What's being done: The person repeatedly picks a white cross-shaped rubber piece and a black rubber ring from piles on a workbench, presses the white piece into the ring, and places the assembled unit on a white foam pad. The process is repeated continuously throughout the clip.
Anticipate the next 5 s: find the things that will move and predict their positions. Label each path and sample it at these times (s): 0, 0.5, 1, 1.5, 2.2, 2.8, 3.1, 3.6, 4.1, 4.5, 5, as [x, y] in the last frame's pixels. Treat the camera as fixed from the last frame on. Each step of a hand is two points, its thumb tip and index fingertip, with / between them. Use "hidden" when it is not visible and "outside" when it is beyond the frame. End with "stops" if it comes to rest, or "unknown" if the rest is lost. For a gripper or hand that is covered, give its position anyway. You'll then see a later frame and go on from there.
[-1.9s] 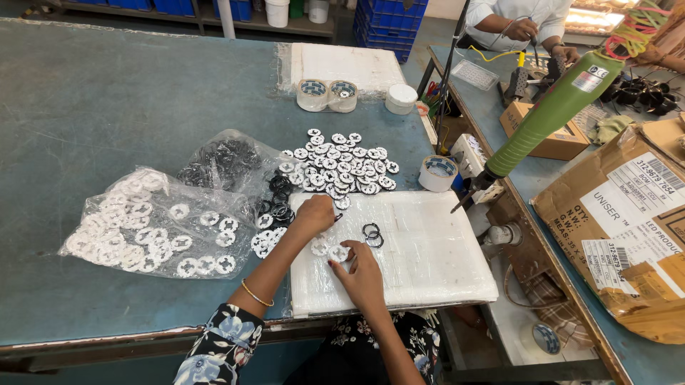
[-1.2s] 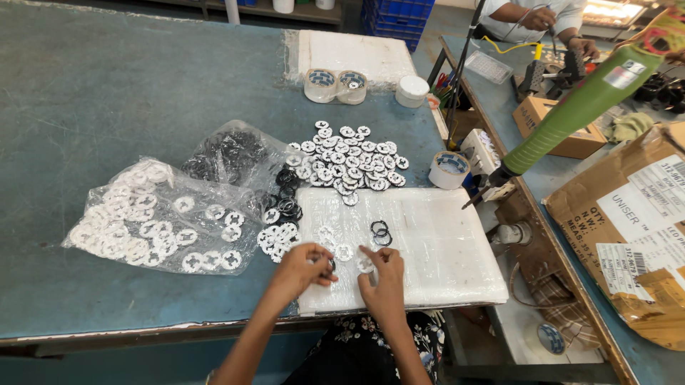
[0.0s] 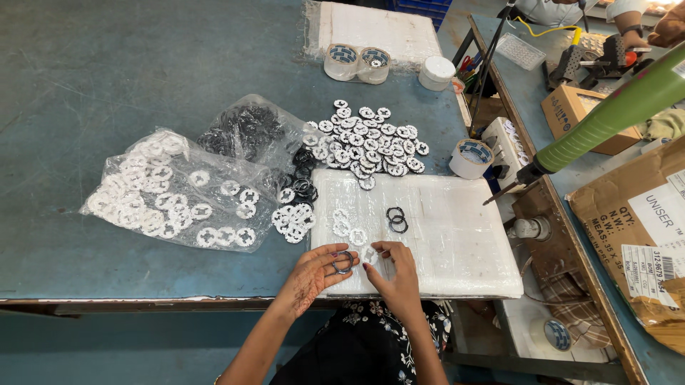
white disc with cross cutout: [369, 256] [352, 277] [362, 263] [366, 263] [358, 268] [357, 267] [358, 268] [357, 267] [358, 270] [367, 261] [352, 240]
black rubber ring: [342, 262] [340, 256] [348, 262] [355, 265] [357, 268] [357, 267] [358, 268] [357, 267] [358, 270] [367, 261] [352, 240]
left hand: [334, 253]/[347, 249] [338, 255]/[342, 240] [349, 267]/[357, 249] [358, 275]/[362, 246] [351, 254]/[368, 249] [351, 256]/[370, 250] [351, 256]/[369, 251] [362, 270]/[371, 248] [351, 276]/[357, 241] [361, 262]/[365, 253] [362, 236]/[358, 241]
right hand: [365, 267]/[374, 246] [354, 288]/[354, 269] [362, 274]/[366, 258] [365, 274]/[369, 254] [356, 281]/[359, 256] [357, 279]/[354, 255] [357, 278]/[355, 257] [360, 279]/[354, 259] [367, 268]/[363, 262] [372, 262]/[373, 259] [372, 251]/[371, 247]

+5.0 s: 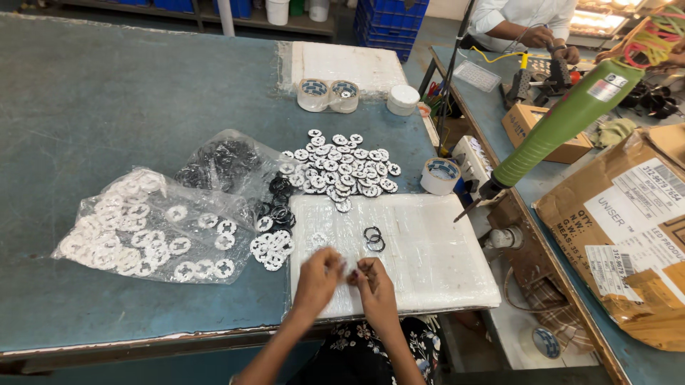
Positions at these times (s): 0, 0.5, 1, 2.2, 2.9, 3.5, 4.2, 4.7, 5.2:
white disc with cross cutout: [338, 259] [338, 259] [338, 259] [338, 259] [353, 272] [354, 274] [324, 280] stops
black rubber ring: [376, 243] [376, 243] [375, 241] [316, 275] [321, 280] stops
left hand: [345, 259]/[342, 265] [356, 175]/[346, 158] [382, 254]/[385, 236] [310, 265]/[328, 268] [310, 264]/[335, 271] [311, 264]/[336, 272] [315, 274]/[325, 279] [316, 273]/[330, 276] [316, 273]/[335, 273]
right hand: [356, 273]/[354, 269] [360, 271]/[356, 266] [359, 277]/[356, 272] [342, 283]/[351, 245] [361, 287]/[350, 259] [357, 288]/[353, 264] [321, 294]/[333, 270] [326, 293]/[333, 272] [330, 291]/[328, 272]

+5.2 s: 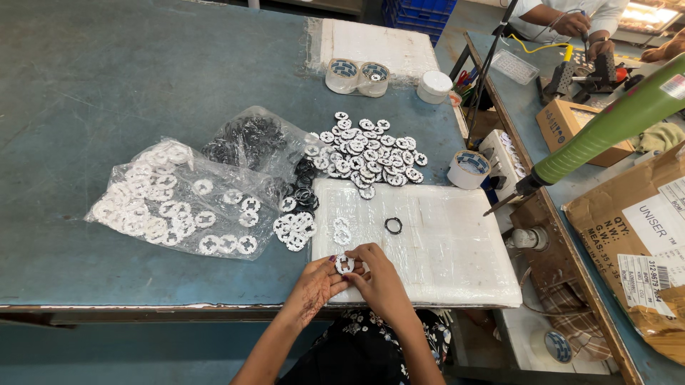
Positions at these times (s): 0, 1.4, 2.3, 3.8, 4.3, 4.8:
white disc with cross cutout: [345, 264] [360, 260] [353, 246] hidden hidden hidden
black rubber ring: [345, 264] [360, 257] [354, 245] hidden hidden hidden
black rubber ring: [393, 225] [393, 225] [393, 225] [389, 224] [323, 219] [302, 260]
left hand: [332, 257]/[350, 258] [354, 258]/[349, 255] [350, 241]/[348, 246] [393, 235]/[393, 214] [322, 213]/[329, 208] [291, 247]/[308, 244]
right hand: [346, 276]/[345, 256] [365, 258]/[364, 253] [382, 252]/[380, 242] [381, 266]/[381, 259] [344, 255]/[359, 234] [340, 253]/[340, 228]

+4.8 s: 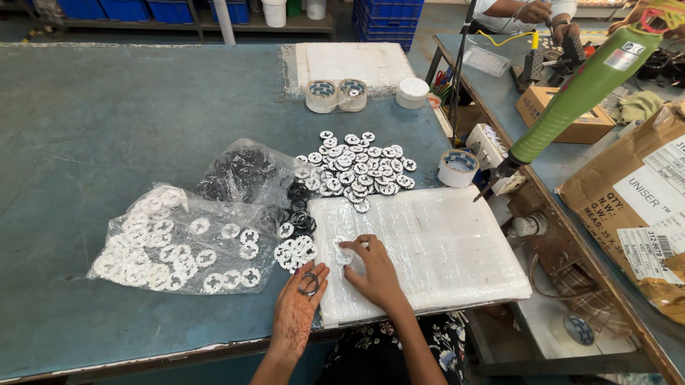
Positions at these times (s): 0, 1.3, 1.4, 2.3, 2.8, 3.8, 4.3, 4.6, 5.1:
white disc with cross cutout: [344, 257] [338, 281] [339, 282] [338, 281] [339, 287] [353, 273] [347, 274] [340, 270] [345, 168]
black rubber ring: [308, 283] [336, 282] [336, 281] [336, 280] [337, 285] [353, 272] [348, 272] [341, 268] [346, 169]
left hand: [297, 271]/[313, 265] [321, 267]/[347, 262] [321, 268]/[346, 262] [328, 272]/[345, 265] [337, 287]/[331, 255] [348, 276]/[345, 275] [341, 276]/[337, 277] [337, 265]/[334, 266] [355, 159]/[352, 154]
right hand: [345, 269]/[342, 244] [337, 298]/[342, 269] [338, 298]/[341, 269] [337, 296]/[339, 268] [347, 283]/[345, 274] [355, 273]/[358, 271] [350, 273]/[356, 272] [344, 272]/[345, 271] [359, 252]/[352, 251]

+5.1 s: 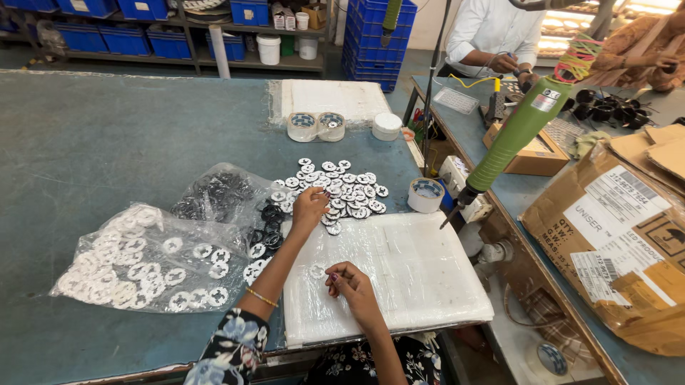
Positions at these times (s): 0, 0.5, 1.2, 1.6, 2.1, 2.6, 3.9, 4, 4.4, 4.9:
white disc with cross cutout: [317, 272] [317, 272] [317, 272] [317, 272] [344, 281] [347, 292] [352, 295] [352, 295] [355, 295] [336, 294]
bunch of black rubber rings: [272, 237] [267, 231] [305, 241] [314, 255] [304, 257] stops
black rubber ring: hidden hidden hidden hidden hidden [317, 266] [320, 288] [321, 288] [326, 291] [333, 296]
left hand: [332, 185]/[330, 180] [291, 230]/[268, 206] [313, 249]/[312, 231] [300, 256]/[305, 243] [315, 280]/[309, 265] [327, 274]/[320, 270] [303, 284]/[321, 275] [304, 284]/[321, 275] [306, 285]/[328, 279] [314, 284]/[337, 285]
right hand: [333, 276]/[327, 275] [334, 276]/[327, 276] [339, 271]/[333, 270] [317, 287]/[331, 262] [342, 281]/[342, 275] [360, 303]/[356, 280] [348, 308]/[354, 279] [348, 308]/[356, 279] [352, 307]/[355, 285] [337, 309]/[334, 283]

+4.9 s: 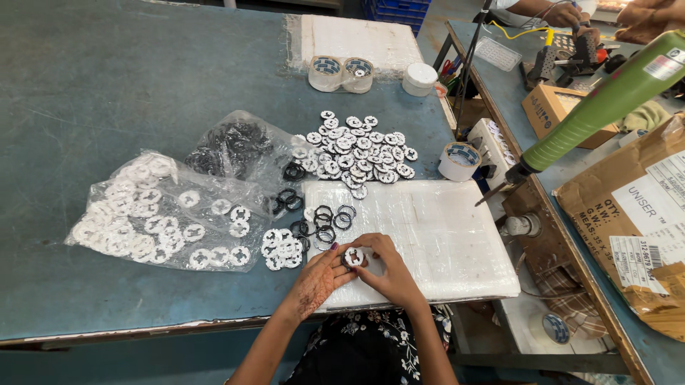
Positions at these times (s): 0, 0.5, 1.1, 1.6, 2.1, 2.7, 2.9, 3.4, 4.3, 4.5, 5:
white disc with cross cutout: [354, 257] [353, 258] [350, 263] [357, 262] [363, 259] [342, 183] [335, 172] hidden hidden hidden hidden
bunch of black rubber rings: [324, 221] [324, 221] [324, 221] [324, 221] [324, 221] [324, 221] [324, 221] [344, 217] [319, 221] stops
black rubber ring: [350, 258] [352, 258] [350, 263] [357, 261] [363, 258] [342, 183] [336, 172] hidden hidden hidden hidden
black rubber ring: hidden hidden hidden hidden hidden hidden hidden hidden [256, 254] [298, 259] [331, 259]
white disc with cross cutout: hidden hidden hidden hidden hidden hidden hidden hidden [297, 246] [350, 263] [361, 264]
left hand: [332, 246]/[354, 247] [336, 249]/[352, 247] [345, 266]/[347, 241] [350, 262]/[351, 256] [354, 260]/[353, 255] [342, 181]/[339, 180] [344, 178]/[334, 167] [349, 227]/[337, 211] [247, 259]/[256, 251] [289, 261]/[302, 253] [320, 261]/[334, 255]
right hand: [355, 272]/[353, 246] [355, 276]/[350, 248] [355, 277]/[352, 255] [363, 263]/[359, 256] [369, 260]/[366, 253] [380, 241]/[383, 224] [380, 241]/[380, 227] [381, 241]/[377, 230] [294, 261]/[301, 235] [350, 278]/[346, 252] [357, 275]/[366, 253]

